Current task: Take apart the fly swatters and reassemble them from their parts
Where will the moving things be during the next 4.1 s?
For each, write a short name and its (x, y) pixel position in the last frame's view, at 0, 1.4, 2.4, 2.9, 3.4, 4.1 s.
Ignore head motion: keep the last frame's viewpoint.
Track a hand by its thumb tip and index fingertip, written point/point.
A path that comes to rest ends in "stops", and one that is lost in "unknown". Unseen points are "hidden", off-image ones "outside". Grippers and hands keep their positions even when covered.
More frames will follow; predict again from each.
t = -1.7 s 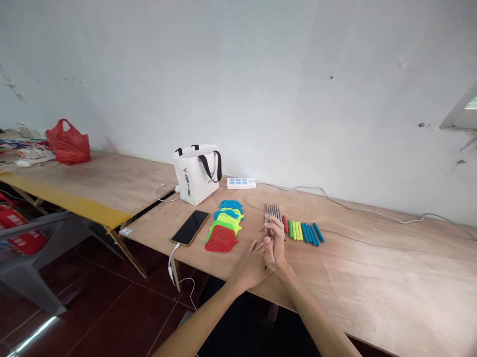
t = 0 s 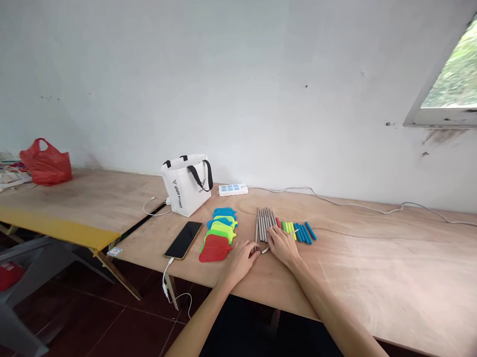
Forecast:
silver metal rod: (267, 249) (257, 225) stops
left hand: (258, 252)/(260, 250) (261, 254)/(263, 241) (239, 241)/(233, 225) (233, 217)/(231, 211) (232, 220)/(231, 215) (233, 214)/(233, 209)
right hand: (270, 234)/(267, 236) (264, 241)/(259, 234) (265, 240)/(260, 236) (243, 260)/(236, 251) (209, 264)/(210, 252) (211, 245)/(209, 242)

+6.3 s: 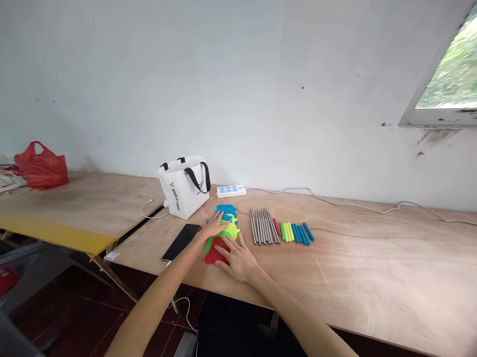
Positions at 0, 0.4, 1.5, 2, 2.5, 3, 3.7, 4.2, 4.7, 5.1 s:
red fly swatter head: (215, 252) (230, 284) (231, 272) (231, 272) (231, 272) (231, 272) (238, 264) (217, 250) (219, 255) (219, 255)
green fly swatter head: (209, 243) (231, 258) (239, 254) (239, 254) (239, 254) (239, 254) (247, 262) (238, 252) (229, 242) (229, 242)
red handle grip: (277, 228) (277, 228) (277, 228) (277, 225) (281, 227) (284, 240) (287, 253) (275, 259) (281, 255) (289, 252)
green handle grip: (282, 231) (282, 231) (282, 231) (283, 225) (285, 229) (290, 240) (291, 251) (278, 257) (284, 253) (292, 250)
left hand: (230, 221)/(223, 212) (227, 216)/(225, 209) (235, 230)/(229, 214) (233, 220)/(228, 208) (233, 222)/(228, 211) (230, 219)/(229, 215) (251, 282)/(251, 250) (237, 256)/(241, 242) (255, 251)/(258, 235) (260, 259)/(260, 245)
right hand: (216, 263)/(215, 247) (231, 305)/(226, 277) (280, 238)/(275, 229) (284, 240)/(276, 230) (285, 243)/(277, 235) (291, 259)/(282, 248) (296, 269)/(287, 267) (291, 271)/(277, 265) (293, 266)/(283, 259) (300, 264)/(289, 253)

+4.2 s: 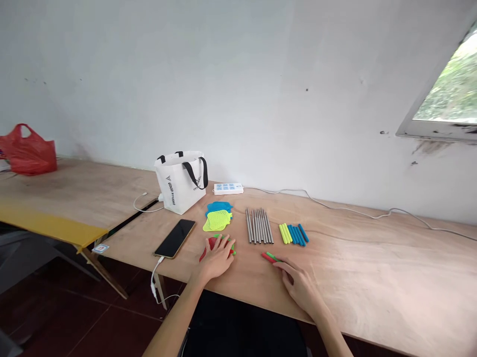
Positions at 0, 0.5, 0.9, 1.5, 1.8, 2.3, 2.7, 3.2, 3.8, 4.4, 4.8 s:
green fly swatter head: (232, 250) (224, 241) stops
red handle grip: (269, 259) (275, 255) (284, 252) (282, 251) (280, 251) (266, 258) (259, 248) (259, 245) stops
green handle grip: (273, 257) (279, 253) (287, 250) (286, 250) (284, 249) (270, 254) (258, 244) (258, 242) (260, 240) stops
left hand: (231, 254)/(236, 240) (250, 250)/(253, 234) (254, 258)/(254, 244) (254, 255)/(258, 249) (255, 256)/(258, 250) (253, 256)/(254, 255) (254, 256)/(253, 245) (254, 257)/(254, 239) stops
right hand: (285, 271)/(271, 265) (286, 267)/(276, 259) (293, 264)/(283, 253) (290, 264)/(281, 250) (288, 264)/(279, 252) (280, 261)/(266, 254) (270, 249)/(260, 247) (269, 246)/(261, 243) (268, 245)/(263, 243) (275, 248)/(268, 246) (273, 245)/(266, 243)

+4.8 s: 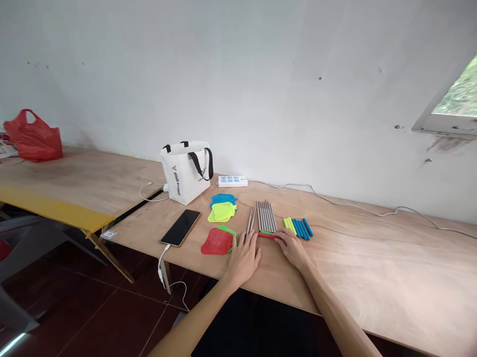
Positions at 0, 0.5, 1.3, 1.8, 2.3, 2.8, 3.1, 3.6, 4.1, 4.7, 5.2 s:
red handle grip: (266, 236) (266, 235) (264, 233) (265, 236) (285, 254) (289, 253) (297, 252) (302, 254) stops
green handle grip: (268, 233) (266, 232) (266, 230) (266, 231) (288, 252) (296, 252) (304, 256) stops
silver metal rod: (253, 221) (253, 221) (250, 227) (264, 250) (269, 252) (270, 256) (269, 253) (271, 254) stops
silver metal rod: (250, 221) (250, 221) (247, 227) (262, 250) (266, 254) (269, 259) (267, 255) stops
left hand: (259, 249)/(259, 234) (259, 249)/(260, 235) (262, 252)/(262, 249) (296, 299)/(293, 277) (270, 263)/(286, 266) (272, 257)/(275, 256) (266, 255)/(273, 253) (264, 256)/(276, 253) (260, 258)/(277, 253) (263, 253)/(271, 252) (266, 254)/(271, 254)
right hand: (277, 238)/(269, 236) (275, 235)/(268, 234) (275, 234)/(268, 233) (277, 237)/(269, 236) (297, 260)/(290, 257) (300, 259)/(295, 257) (303, 259)/(293, 246) (302, 255)/(296, 246) stops

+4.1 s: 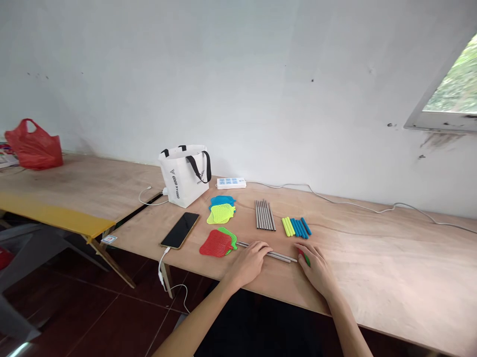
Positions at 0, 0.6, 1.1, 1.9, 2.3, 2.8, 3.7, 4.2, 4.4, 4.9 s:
green handle grip: (307, 260) (308, 261) (308, 257) (306, 251) (310, 252) (306, 248) (304, 247) (303, 247) (302, 247) (298, 245)
left hand: (259, 258)/(276, 253) (262, 253)/(270, 252) (265, 254)/(270, 254) (265, 255)/(271, 254) (265, 254)/(271, 254) (265, 254)/(271, 254) (265, 254)/(271, 254) (265, 255)/(270, 255) (266, 256)/(270, 253) (270, 259)/(267, 256)

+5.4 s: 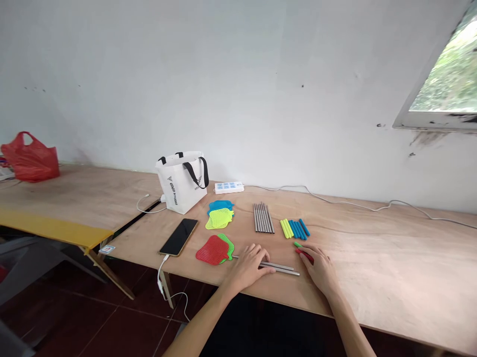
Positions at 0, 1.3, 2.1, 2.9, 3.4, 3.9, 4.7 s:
red handle grip: (306, 255) (295, 256) (291, 258) (280, 256) (282, 256) (288, 256) (280, 255)
green handle grip: (297, 244) (297, 244) (297, 244) (297, 244) (297, 244) (304, 254) (291, 254)
silver metal rod: (267, 264) (265, 253) (265, 255) (257, 252) (258, 254) (259, 256) hidden
silver metal rod: (269, 268) (265, 257) (264, 258) (265, 260) (269, 262) (269, 261) (264, 256)
left hand: (275, 270)/(267, 264) (264, 255)/(266, 256) (265, 256)/(266, 258) (269, 261)/(267, 258) (272, 265)/(270, 263) (271, 261)/(269, 261) (267, 255)/(266, 258)
right hand: (301, 252)/(296, 248) (295, 256)/(288, 255) (291, 258)/(284, 256) (285, 258)/(274, 254) (287, 257)/(276, 254) (304, 252)/(302, 251) (294, 257)/(286, 254)

